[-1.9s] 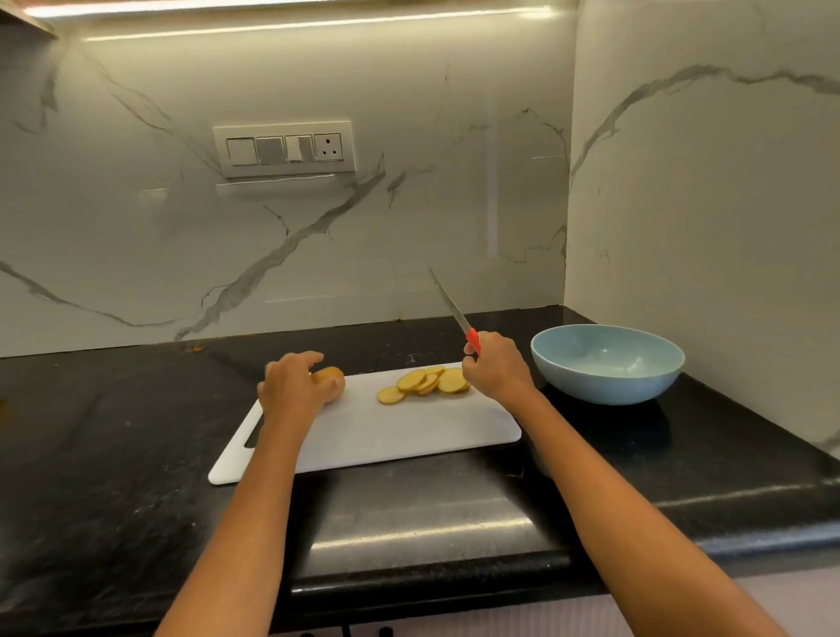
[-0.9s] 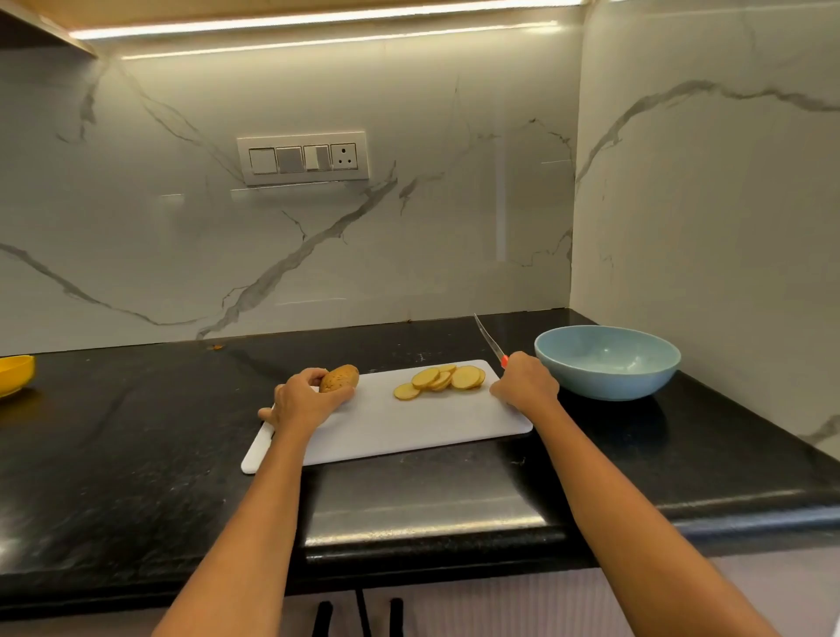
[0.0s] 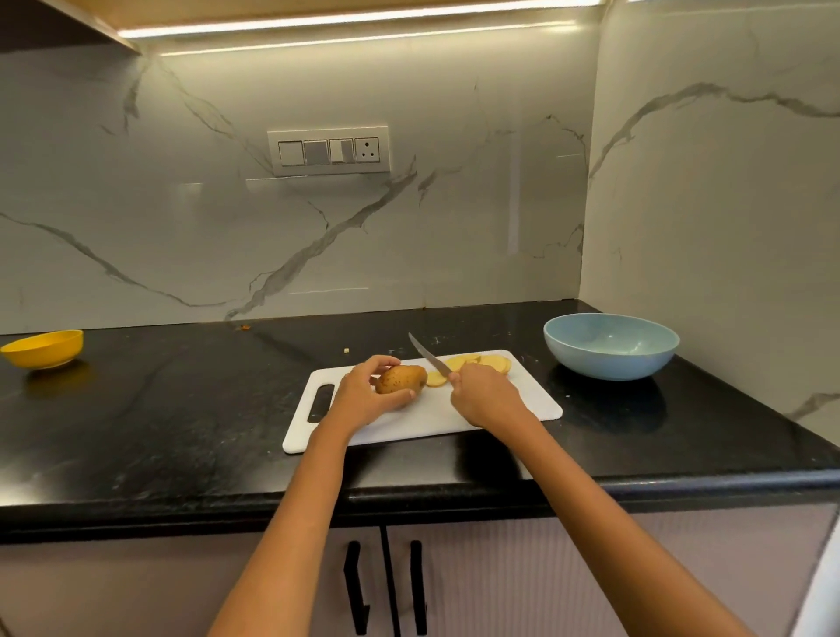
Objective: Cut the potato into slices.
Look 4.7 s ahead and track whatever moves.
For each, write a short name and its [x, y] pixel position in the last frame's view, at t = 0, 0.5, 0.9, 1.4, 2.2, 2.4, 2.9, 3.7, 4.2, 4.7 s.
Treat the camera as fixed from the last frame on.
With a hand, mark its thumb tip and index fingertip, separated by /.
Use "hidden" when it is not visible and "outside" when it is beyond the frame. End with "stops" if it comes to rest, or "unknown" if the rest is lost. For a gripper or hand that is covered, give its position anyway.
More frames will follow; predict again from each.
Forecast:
knife with red handle: [437, 363] [422, 373] [420, 373] [418, 371] [454, 389] [454, 369] [425, 374] [424, 380] [451, 380] [421, 372]
left hand: [413, 392]/[401, 361] [406, 385]/[388, 358] stops
right hand: [455, 375]/[456, 382] [435, 388]/[438, 387] [432, 390]/[436, 389] [428, 386]/[430, 390] [476, 400]/[477, 406] [476, 387]/[478, 398] [442, 388]/[444, 392] [440, 391]/[449, 406] [467, 398]/[466, 402] [435, 387]/[439, 390]

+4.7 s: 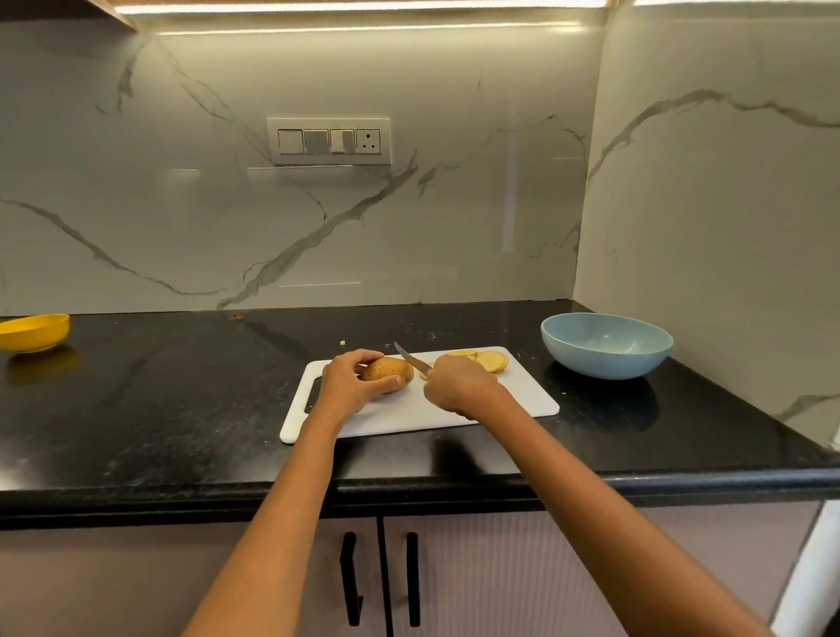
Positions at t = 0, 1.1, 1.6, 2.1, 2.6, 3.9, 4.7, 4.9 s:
knife with red handle: [420, 365] [436, 362] [429, 388] [421, 388] [425, 377] [417, 385] [434, 381] [441, 375]
left hand: [400, 378]/[383, 354] [402, 378]/[384, 352] [388, 368]/[364, 353] [386, 364]/[364, 354] [382, 362]/[366, 355] [403, 378]/[385, 352] [397, 372]/[377, 353] [397, 372]/[378, 351]
right hand: [434, 380]/[437, 383] [450, 380]/[453, 383] [446, 398]/[450, 404] [434, 397]/[439, 397] [437, 389]/[440, 391] [426, 401]/[428, 396] [450, 393]/[450, 391] [453, 387]/[457, 381]

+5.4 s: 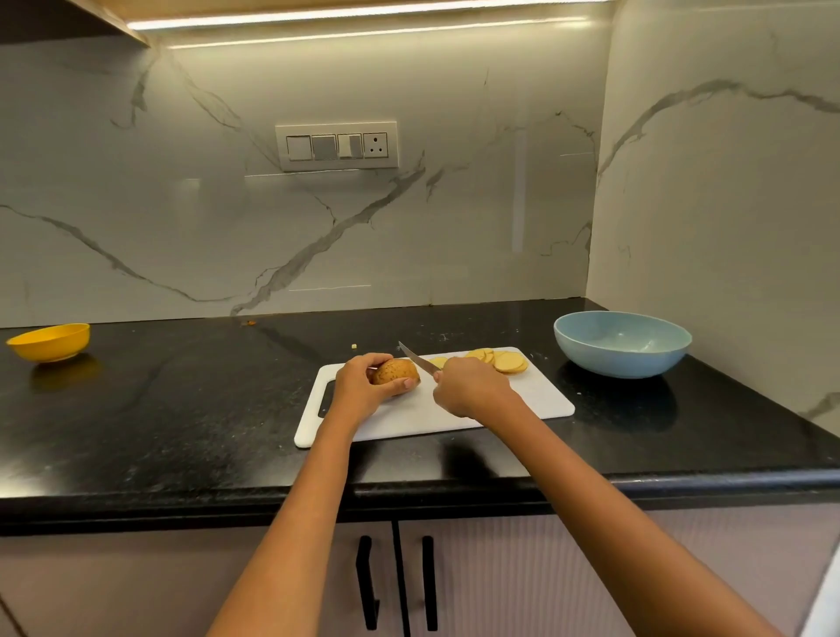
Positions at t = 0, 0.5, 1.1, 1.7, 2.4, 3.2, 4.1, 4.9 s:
knife with red handle: [428, 366] [426, 383] [417, 366] [421, 373] [447, 362] [406, 365] [454, 363] [451, 353]
right hand: [438, 380]/[446, 384] [436, 396]/[439, 392] [426, 381]/[432, 376] [428, 393]/[434, 389] [464, 384]/[466, 390] [416, 388]/[420, 380] [473, 385]/[472, 388] [470, 361]/[480, 380]

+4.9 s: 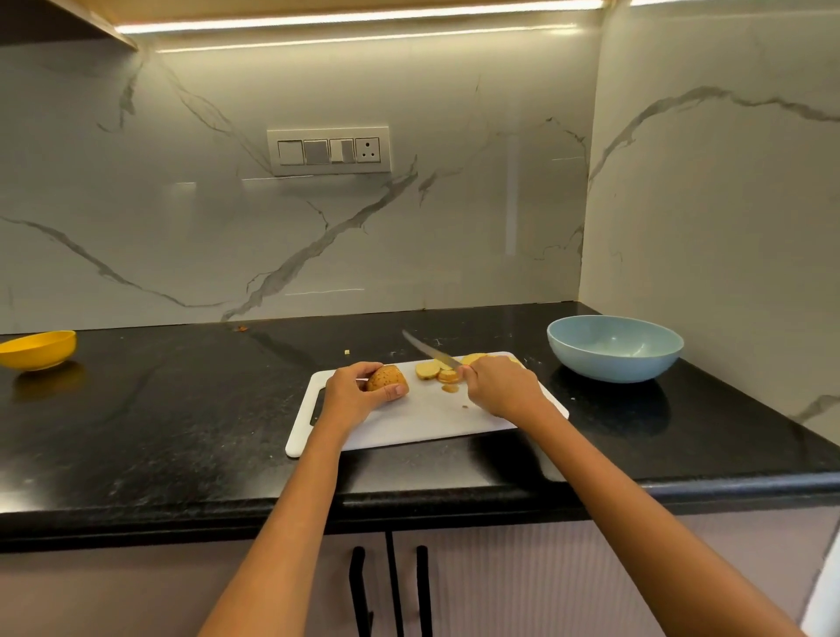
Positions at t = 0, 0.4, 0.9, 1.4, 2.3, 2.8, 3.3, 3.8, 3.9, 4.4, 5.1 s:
knife with red handle: [445, 359] [483, 302] [470, 315] [414, 363] [407, 369] [416, 387] [429, 401] [453, 371] [451, 363] [412, 374] [412, 377]
right hand: [463, 367]/[474, 386] [488, 312]/[484, 337] [480, 327]/[481, 349] [428, 377]/[430, 385] [417, 393]/[421, 392] [422, 409]/[426, 402] [441, 412]/[442, 407] [471, 395]/[471, 396] [469, 388]/[471, 391] [427, 395]/[430, 393] [422, 406]/[424, 396]

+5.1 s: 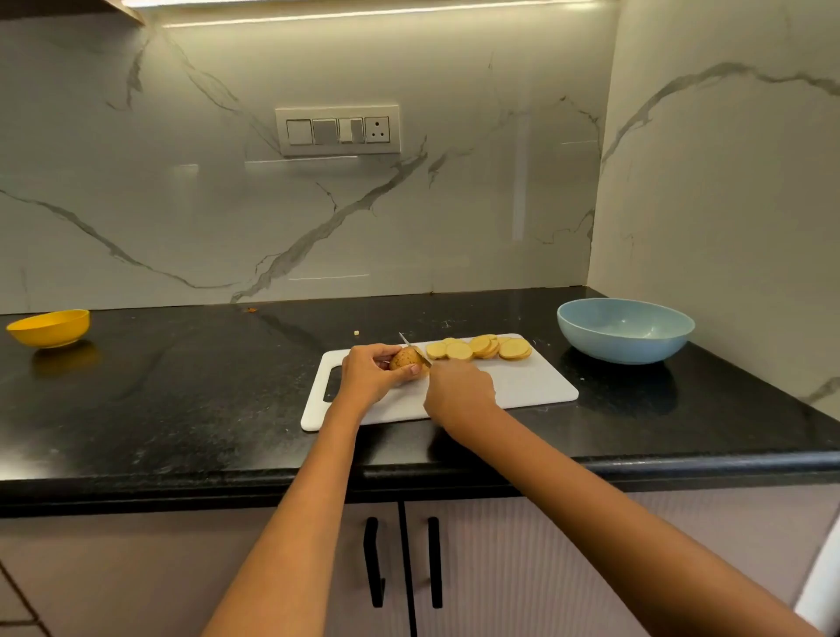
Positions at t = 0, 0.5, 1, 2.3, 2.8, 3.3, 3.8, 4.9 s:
knife with red handle: [424, 356] [427, 372] [443, 380] [420, 358] [419, 354] [426, 364] [428, 370] [440, 300]
right hand: [434, 384]/[435, 375] [430, 388]/[435, 382] [461, 393]/[463, 391] [433, 383]/[434, 378] [433, 376]/[435, 368] [437, 386]/[436, 378] [435, 386]/[440, 377] [442, 320]/[449, 330]

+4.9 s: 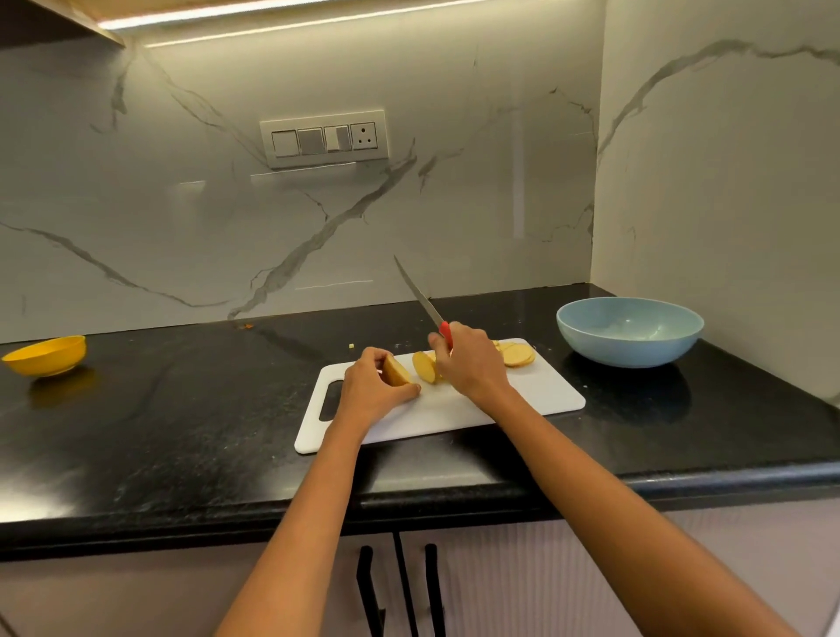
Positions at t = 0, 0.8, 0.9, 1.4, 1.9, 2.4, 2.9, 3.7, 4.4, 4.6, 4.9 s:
brown potato: [395, 372] [408, 371] [413, 376] [408, 375] stops
knife with red handle: [430, 310] [499, 310] [492, 315] [465, 318] [427, 355] [426, 368] [423, 374] [423, 364] [422, 366] stops
round potato slice: [424, 366] [474, 356] stops
left hand: [419, 383]/[391, 352] [425, 391]/[405, 351] [426, 396]/[410, 355] [423, 384]/[410, 353] [412, 378]/[405, 353] [414, 374]/[402, 352] [412, 376]/[403, 355] [407, 375]/[394, 354] [408, 374]/[395, 354] [409, 374]/[396, 353] [412, 376]/[403, 355]
right hand: [433, 331]/[442, 340] [493, 343]/[507, 333] [479, 329]/[498, 328] [468, 330]/[474, 343] [441, 377]/[443, 391] [439, 396]/[441, 395] [427, 390]/[439, 396] [436, 382]/[445, 391] [428, 381]/[439, 384] [427, 381]/[438, 386] [421, 382]/[432, 391]

